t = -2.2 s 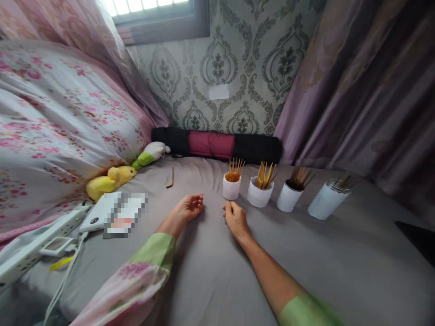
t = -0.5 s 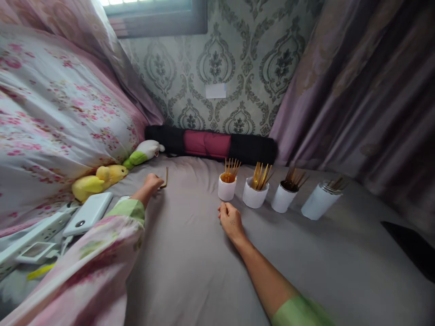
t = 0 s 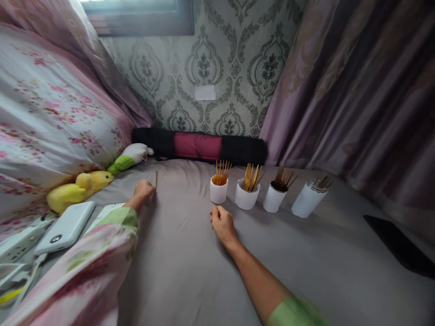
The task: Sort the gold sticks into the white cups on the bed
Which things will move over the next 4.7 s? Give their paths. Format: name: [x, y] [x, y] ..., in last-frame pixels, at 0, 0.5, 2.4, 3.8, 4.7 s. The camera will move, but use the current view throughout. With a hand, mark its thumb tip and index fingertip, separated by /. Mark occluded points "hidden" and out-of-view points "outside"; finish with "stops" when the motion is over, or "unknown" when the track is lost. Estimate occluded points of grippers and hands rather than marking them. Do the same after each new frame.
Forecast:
gold stick: hidden hidden [161, 178] [191, 195] [202, 192]

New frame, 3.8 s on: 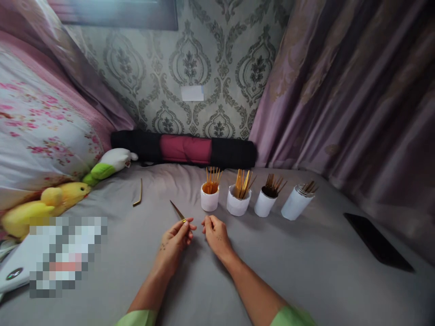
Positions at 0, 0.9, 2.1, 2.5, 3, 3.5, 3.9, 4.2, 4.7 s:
gold stick: [179, 213] [191, 210] [197, 207] [200, 212] [206, 210] [210, 213] [214, 211] [216, 211] [218, 213]
left hand: [189, 223]/[193, 219] [202, 241]/[205, 231] [204, 237]/[208, 235] [202, 236]/[208, 233] [199, 237]/[204, 229] stops
right hand: [207, 217]/[202, 226] [203, 216]/[197, 222] [199, 222]/[195, 222] [200, 221]/[196, 222] [203, 218]/[200, 222] [207, 218]/[205, 221] [212, 214]/[210, 215] [221, 201]/[218, 203] [236, 190]/[232, 194]

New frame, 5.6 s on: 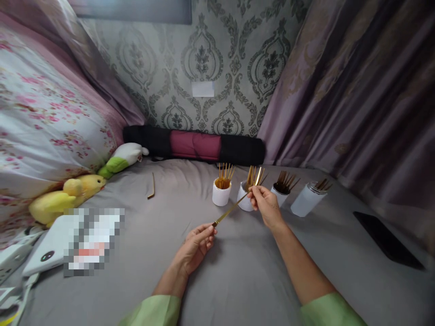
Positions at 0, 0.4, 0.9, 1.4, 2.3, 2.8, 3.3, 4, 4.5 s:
gold stick: [233, 207] [236, 199] [243, 184] [247, 170] [233, 166] [225, 173] [222, 176] [222, 177] hidden
left hand: [214, 228]/[214, 225] [211, 227]/[213, 223] [206, 224]/[210, 221] stops
right hand: [254, 186]/[250, 190] [259, 177]/[257, 182] [267, 162]/[264, 167] [268, 149]/[264, 154] [241, 147]/[238, 151] [222, 158]/[219, 163] [218, 164]/[215, 169] [219, 163]/[216, 163] [222, 159]/[218, 158]

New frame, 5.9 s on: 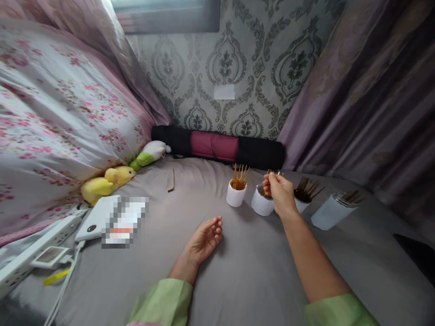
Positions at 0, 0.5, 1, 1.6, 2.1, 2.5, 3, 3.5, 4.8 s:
left hand: [217, 220]/[220, 218] [217, 220]/[220, 218] [217, 221]/[219, 218] [218, 221]/[220, 218] [219, 223]/[219, 218] [219, 222]/[220, 218] [219, 220]/[220, 217] [206, 202]/[206, 200] [177, 187]/[177, 187]
right hand: [269, 170]/[265, 177] [264, 182]/[260, 188] [257, 191]/[252, 197] [244, 203]/[240, 209] [242, 207]/[237, 213] [241, 209]/[235, 215] stops

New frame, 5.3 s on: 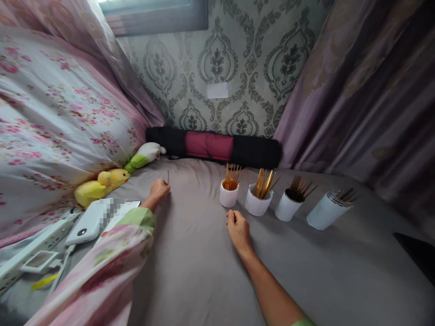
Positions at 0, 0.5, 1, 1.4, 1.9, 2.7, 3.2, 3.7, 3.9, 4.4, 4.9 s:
gold stick: [168, 179] [168, 179] [168, 179] [169, 179] [169, 179] [169, 180] [168, 180] [172, 180] [173, 180] [179, 184] [187, 192]

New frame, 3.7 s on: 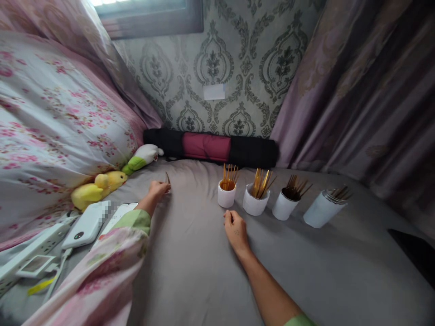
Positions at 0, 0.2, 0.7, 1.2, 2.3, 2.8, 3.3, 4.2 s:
gold stick: [169, 182] [171, 182] [176, 185] [185, 192] [200, 206] [197, 204] [197, 197] [210, 198]

